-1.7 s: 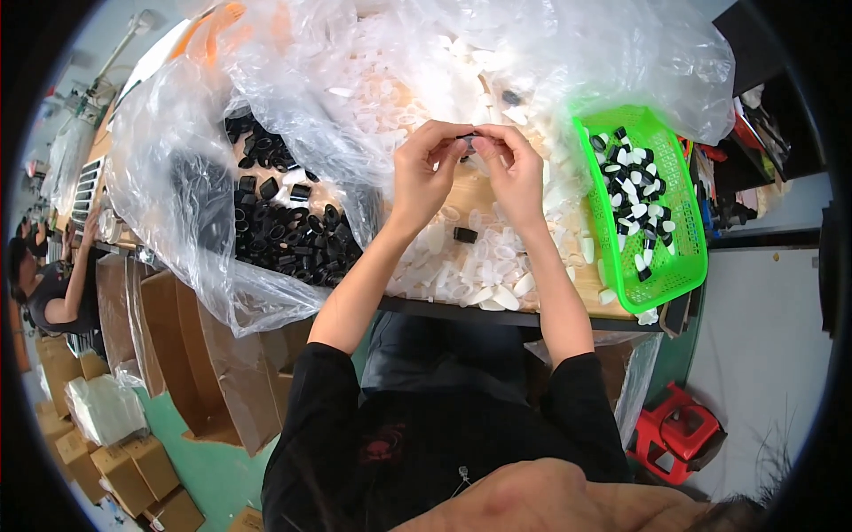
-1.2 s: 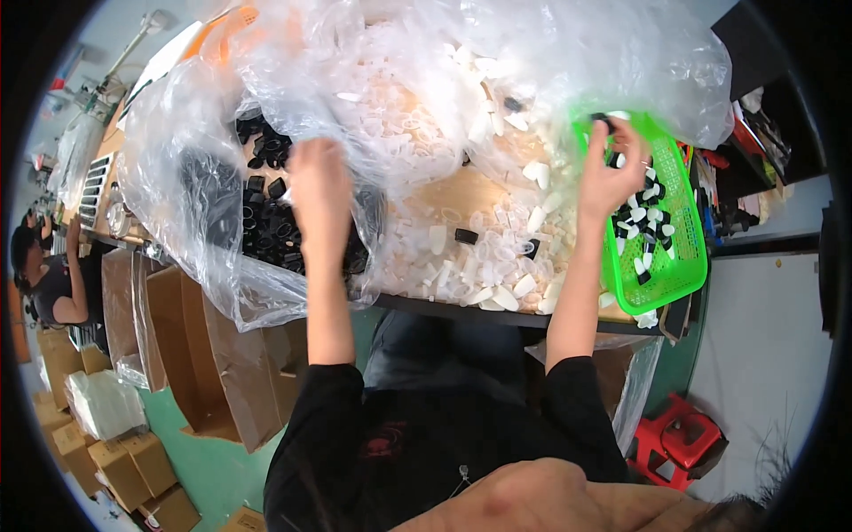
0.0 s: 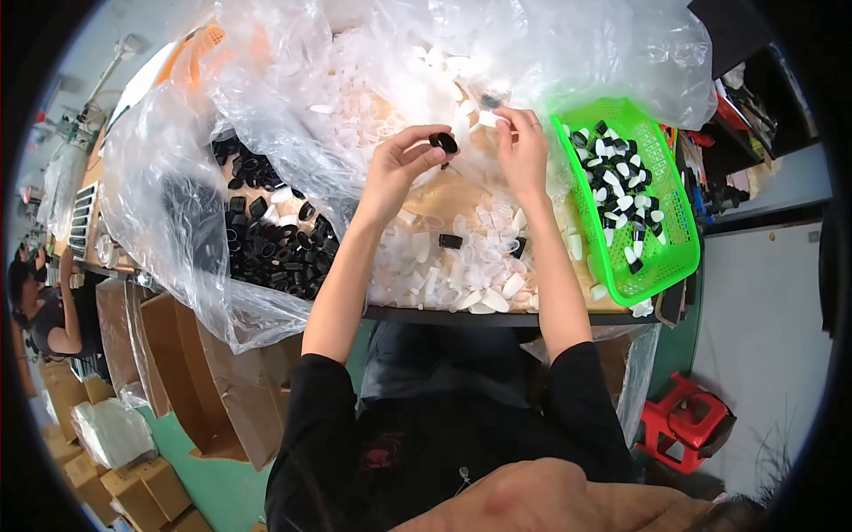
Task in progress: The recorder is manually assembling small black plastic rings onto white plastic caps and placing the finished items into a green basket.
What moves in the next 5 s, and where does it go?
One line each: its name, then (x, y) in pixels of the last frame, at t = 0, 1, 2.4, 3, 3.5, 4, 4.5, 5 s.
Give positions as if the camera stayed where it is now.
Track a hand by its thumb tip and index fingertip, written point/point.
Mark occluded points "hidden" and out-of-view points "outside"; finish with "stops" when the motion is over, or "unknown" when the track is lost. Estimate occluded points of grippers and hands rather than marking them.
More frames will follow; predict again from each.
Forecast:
black plastic ring: (443, 141) (442, 142) (453, 137) (459, 135) (455, 137) (423, 130) (428, 133) (438, 139)
white plastic cap: (489, 118) (456, 137) (454, 139) (440, 143) (436, 146) (421, 131) (428, 134) (438, 140)
left hand: (442, 151)/(446, 131) (439, 151)/(447, 129) (437, 148)/(440, 139) (426, 143)/(430, 148) (434, 146)/(430, 156) (425, 143)/(423, 123) (428, 146)/(427, 121) (438, 154)/(440, 128)
right hand: (498, 123)/(502, 116) (461, 147)/(471, 137) (453, 153)/(468, 138) (463, 148)/(457, 135) (460, 148)/(455, 138) (436, 165)/(435, 162) (446, 171)/(440, 162) (464, 151)/(466, 143)

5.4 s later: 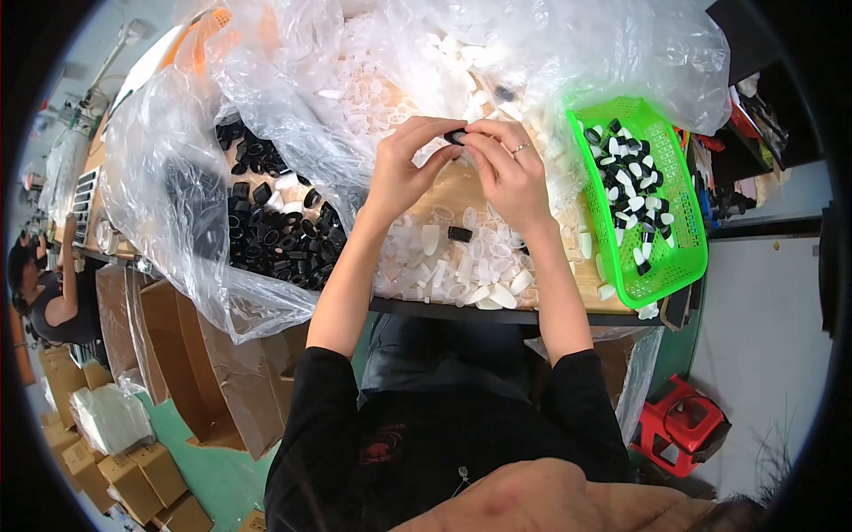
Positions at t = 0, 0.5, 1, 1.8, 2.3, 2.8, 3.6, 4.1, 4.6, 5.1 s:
black plastic ring: (455, 137) (439, 119) (451, 128) (457, 140) (634, 146) hidden hidden hidden hidden hidden
white plastic cap: (455, 138) (439, 121) (449, 129) (571, 139) (632, 151) hidden hidden hidden hidden hidden
black plastic ring: hidden hidden hidden hidden hidden (305, 160) (461, 130) (460, 136) (468, 131) (476, 128)
white plastic cap: hidden hidden hidden hidden hidden hidden (478, 134) (476, 136) (475, 133) (458, 133)
left hand: (455, 150)/(462, 123) (441, 136)/(441, 112) (445, 142)/(449, 117) (454, 141)/(458, 135) (294, 180)/(292, 173) (312, 165)/(305, 156) (450, 135)/(460, 117) (450, 139)/(463, 120) (450, 137)/(453, 126) (448, 132)/(449, 132)
right hand: (474, 148)/(471, 138) (470, 160)/(470, 154) (464, 161)/(461, 153) (460, 143)/(463, 138) (626, 126)/(640, 119) (497, 131)/(492, 123) (473, 139)/(485, 128) (465, 142)/(477, 129) (468, 145)/(491, 128) (478, 142)/(484, 130)

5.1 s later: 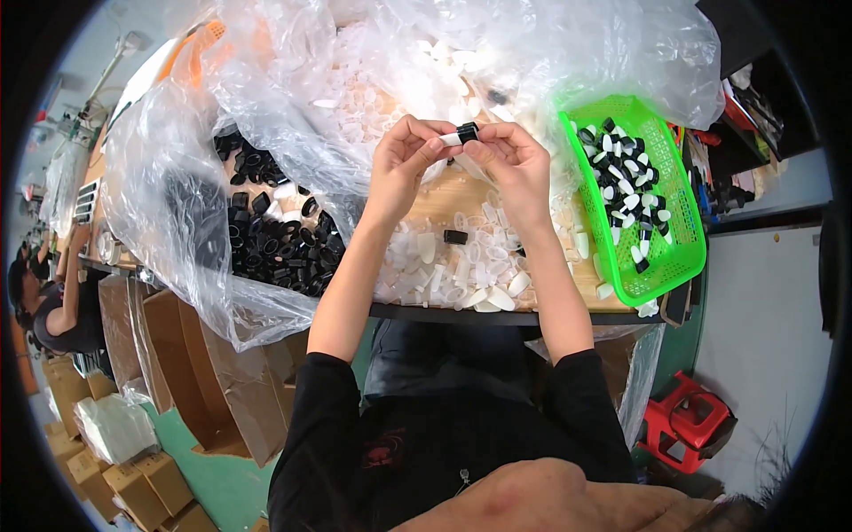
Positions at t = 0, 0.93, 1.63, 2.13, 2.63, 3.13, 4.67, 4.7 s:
black plastic ring: (467, 133) (465, 133) (435, 122) (430, 126) (430, 129) (454, 143) (448, 136) (448, 138)
white plastic cap: (450, 138) (449, 143) (435, 124) (428, 128) (430, 131) (455, 144) (448, 139) (448, 141)
translucent plastic insert: hidden hidden hidden hidden hidden (475, 145) (459, 148) (456, 150)
left hand: (440, 138)/(441, 139) (445, 139)/(450, 140) (427, 132)/(432, 108) (426, 135)/(432, 111) (429, 137)/(434, 113) (451, 154)/(458, 129) (443, 152)/(448, 128) (444, 153)/(450, 129)
right hand: (469, 147)/(475, 135) (473, 142)/(467, 136) (461, 167)/(458, 158) (474, 163)/(469, 156) (472, 166)/(472, 163) (485, 149)/(488, 143) (479, 158)/(476, 151) (478, 159)/(474, 152)

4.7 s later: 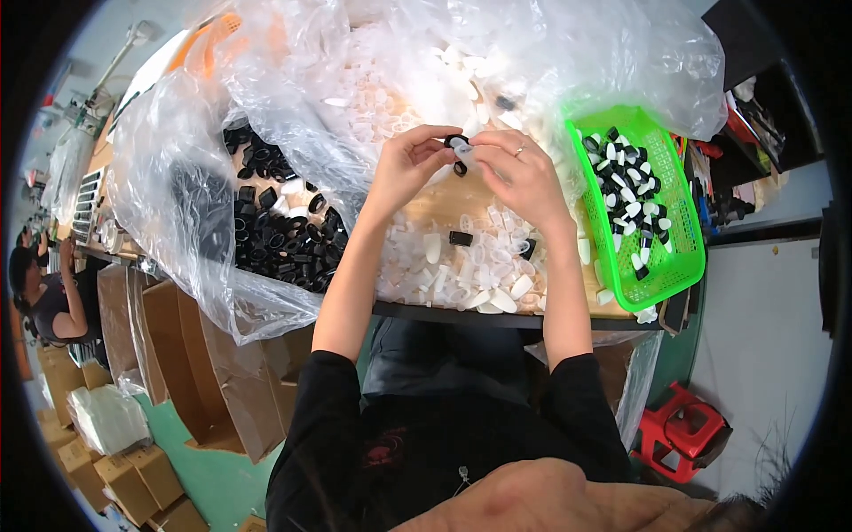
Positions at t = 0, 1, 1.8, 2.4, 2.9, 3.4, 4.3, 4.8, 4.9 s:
black plastic ring: (457, 141) (467, 146) (522, 125) hidden hidden hidden hidden hidden hidden
white plastic cap: (457, 144) (467, 149) (546, 150) hidden hidden hidden hidden hidden hidden
translucent plastic insert: (465, 153) (468, 145) (520, 124) hidden hidden hidden hidden hidden hidden
black plastic ring: hidden hidden hidden (331, 152) (411, 118) (448, 142) (446, 136) (417, 125) (413, 124)
translucent plastic insert: hidden hidden hidden hidden hidden hidden (456, 135) (458, 167) hidden
left hand: (452, 156)/(459, 133) (458, 148)/(464, 137) (424, 152)/(423, 135) (337, 158)/(325, 144) (413, 130)/(416, 114) (443, 149)/(447, 128) (443, 147)/(443, 130) (420, 135)/(418, 119) (411, 132)/(409, 115)
right hand: (485, 162)/(482, 155) (467, 156)/(468, 140) (523, 128)/(531, 125) (437, 159)/(428, 149) (443, 176)/(429, 167) (474, 144)/(476, 131) (467, 147)/(468, 141) (475, 169)/(476, 168) (467, 191)/(466, 191)

